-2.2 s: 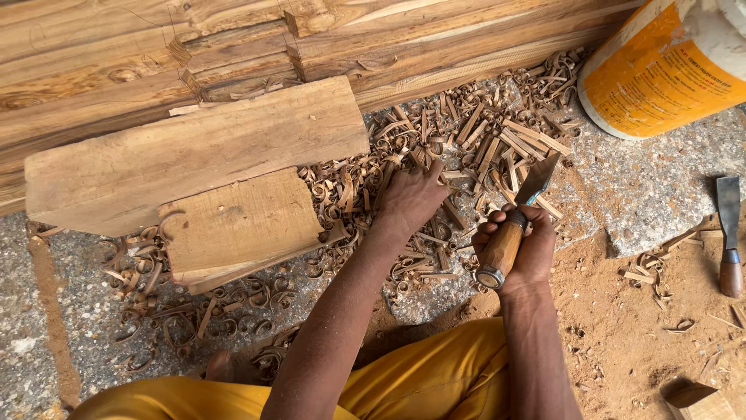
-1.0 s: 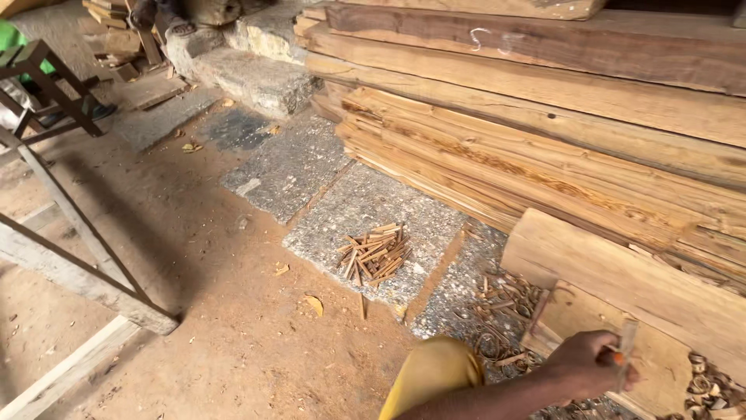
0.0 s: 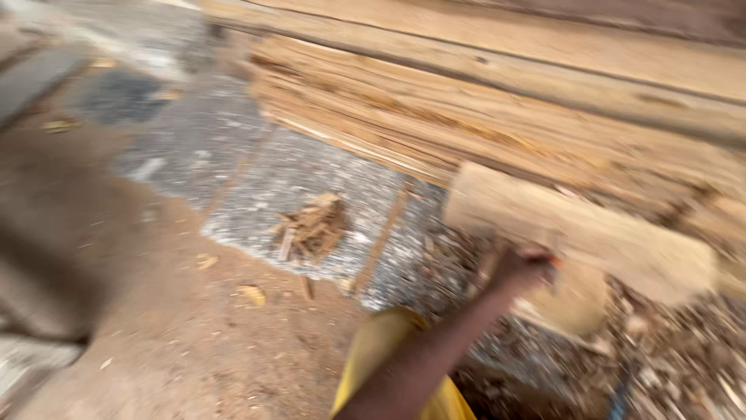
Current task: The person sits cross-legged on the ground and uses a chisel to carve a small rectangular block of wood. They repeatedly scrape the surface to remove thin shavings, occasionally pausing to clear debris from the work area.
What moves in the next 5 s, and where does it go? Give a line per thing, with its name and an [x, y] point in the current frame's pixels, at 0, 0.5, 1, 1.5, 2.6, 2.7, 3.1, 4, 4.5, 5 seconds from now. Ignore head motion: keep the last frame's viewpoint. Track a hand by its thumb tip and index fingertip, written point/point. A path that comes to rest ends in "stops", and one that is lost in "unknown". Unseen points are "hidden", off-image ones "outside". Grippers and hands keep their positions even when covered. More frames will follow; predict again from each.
wide chisel with wooden handle and blue neck: hidden outside outside outside [584, 406] [583, 402] [587, 390] [547, 369] [540, 364] [539, 363]
small thin wooden stick: [552, 264] [544, 252] [545, 258] [540, 254] [551, 255] stops
left hand: [557, 266]/[555, 261] [543, 254]/[538, 233] [556, 263]/[544, 245] [555, 264]/[536, 243] [531, 286]/[551, 249] [533, 285]/[550, 250] [515, 270]/[554, 249] [517, 270]/[552, 249] stops

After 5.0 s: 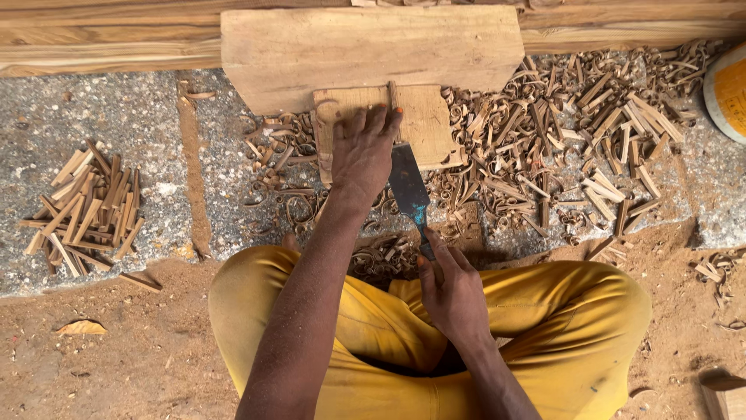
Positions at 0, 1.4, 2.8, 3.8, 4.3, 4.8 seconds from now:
wide chisel with wooden handle and blue neck: [422, 230] [421, 230] [420, 218] [408, 188] [409, 169] [433, 172]
left hand: [377, 143]/[397, 110] [379, 145]/[397, 113] [469, 209]/[495, 198] [453, 166]/[467, 169] [462, 149]/[474, 153] [347, 129]/[361, 110]
right hand: [420, 260]/[430, 229] [420, 261]/[428, 229] [420, 247]/[426, 227] [405, 209]/[409, 190] [407, 201]/[411, 178] [427, 198]/[439, 170]

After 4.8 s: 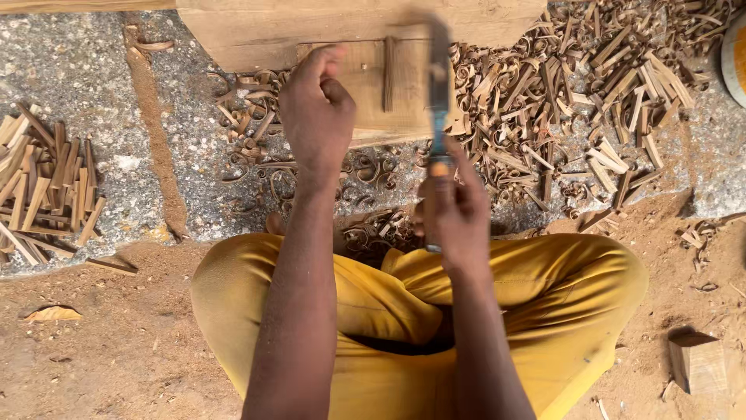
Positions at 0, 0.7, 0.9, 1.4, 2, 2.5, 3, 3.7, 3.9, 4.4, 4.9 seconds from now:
wide chisel with wooden handle and blue neck: [438, 140] [451, 189] [451, 195] [429, 201] [414, 175] [406, 140] [411, 126] [454, 147] [469, 152] [495, 152] [485, 155]
small thin wooden stick: [388, 73] [390, 73] [391, 70] [394, 66] [396, 49] [396, 49] [404, 57] [414, 68] [389, 64] [396, 65] [430, 73]
left hand: [335, 79]/[352, 56] [387, 121]/[388, 76] [385, 118]/[390, 74] [361, 111]/[393, 74] [413, 155]/[412, 124] [404, 125]/[413, 95] [374, 117]/[381, 68] [381, 105]/[392, 84] [368, 104]/[363, 85] [385, 101]/[374, 81] [406, 101]/[402, 86]
right hand: [431, 172]/[444, 137] [441, 228]/[462, 185] [441, 235]/[459, 193] [424, 244]/[438, 201] [412, 223]/[423, 180] [401, 189]/[411, 149] [408, 169]/[420, 125] [444, 187]/[462, 151] [454, 189]/[474, 157] [473, 187]/[495, 158] [467, 192]/[486, 162]

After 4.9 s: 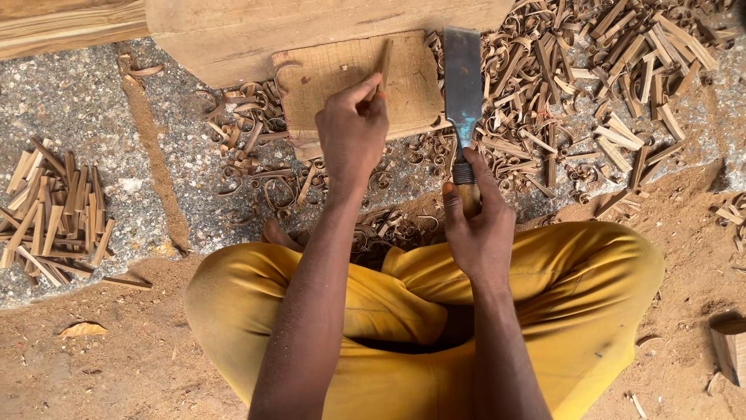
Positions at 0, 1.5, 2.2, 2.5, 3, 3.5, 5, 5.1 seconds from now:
wide chisel with wooden handle and blue neck: [464, 147] [432, 181] [429, 188] [427, 195] [406, 203] [406, 201] [396, 188] [396, 176]
small thin wooden stick: [384, 70] [370, 65] [370, 67] [369, 68] [365, 70] [365, 70] [357, 60] [357, 60]
left hand: [382, 98]/[379, 82] [372, 109]/[376, 90] [364, 110]/[375, 85] [359, 116]/[372, 80] [359, 111]/[369, 81] [359, 113]/[369, 82] [450, 162]/[480, 150] [447, 157]/[477, 145]
right hand: [447, 186]/[467, 153] [424, 224]/[438, 181] [423, 227]/[433, 188] [422, 236]/[433, 196] [405, 243]/[414, 200] [404, 241]/[412, 199] [397, 228]/[408, 192] [392, 218]/[405, 184]

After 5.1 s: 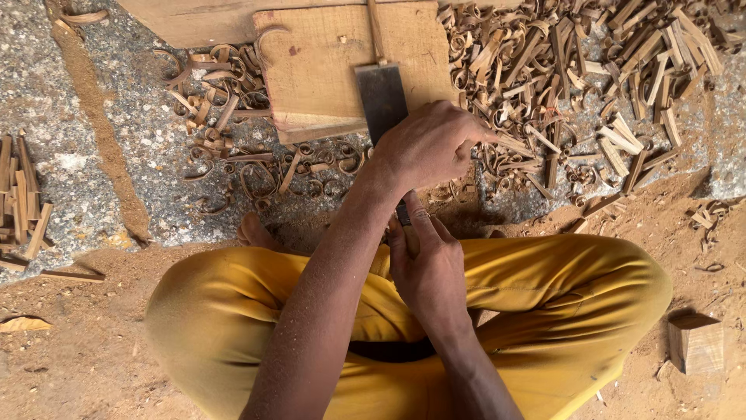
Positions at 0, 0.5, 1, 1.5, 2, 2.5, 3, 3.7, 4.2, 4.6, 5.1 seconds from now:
wide chisel with wooden handle and blue neck: [397, 175] [386, 112] [386, 137] [379, 114] [446, 143] [438, 214] [423, 205] [384, 121] [372, 97] [464, 125] [398, 118]
small thin wooden stick: [377, 34] [377, 34] [377, 34] [377, 34] [377, 34] [380, 54] [379, 50] hidden hidden [372, 32] [372, 32]
left hand: [453, 154]/[488, 143] [459, 66]/[488, 63] [450, 92]/[483, 87] [448, 75]/[476, 80] [313, 73]/[315, 28] [337, 83]/[380, 42] [338, 74]/[375, 39] [373, 88]/[381, 61] [356, 73]/[360, 39] [334, 93]/[343, 39] [356, 81]/[348, 32]
right hand: [393, 226]/[411, 188] [378, 184]/[390, 141] [382, 184]/[395, 139] [382, 176]/[388, 131] [432, 196]/[446, 151] [434, 258]/[446, 218] [417, 247]/[429, 203] [384, 175]/[397, 126] [369, 140]/[370, 89] [444, 173]/[465, 132] [394, 163]/[403, 118]

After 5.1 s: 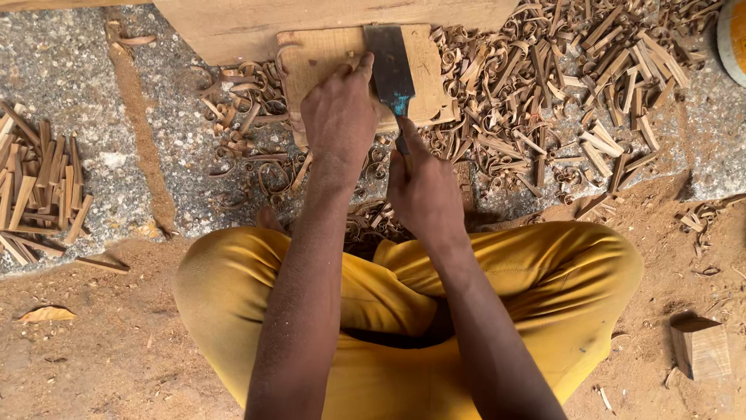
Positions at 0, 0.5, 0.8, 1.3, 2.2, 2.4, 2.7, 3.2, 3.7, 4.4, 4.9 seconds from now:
wide chisel with wooden handle and blue neck: [401, 120] [429, 126] [453, 161] [440, 170] [432, 199] [427, 196] [425, 194] [424, 194] [425, 195] [422, 191] [409, 172]
left hand: [365, 97]/[359, 56] [362, 105]/[360, 58] [386, 98]/[389, 77] [381, 97]/[382, 76] [379, 113]/[392, 73] [378, 112]/[391, 73] [375, 111]/[390, 73] [374, 110]/[389, 72] [375, 109]/[390, 72] [378, 103]/[397, 74] [459, 157]/[483, 146]
right hand: [398, 158]/[406, 121] [418, 165]/[434, 131] [444, 194]/[459, 165] [433, 205]/[445, 170] [429, 237]/[442, 197] [424, 234]/[435, 193] [423, 233]/[433, 192] [421, 235]/[432, 194] [421, 233]/[433, 194] [418, 230]/[429, 191] [412, 212]/[424, 178]

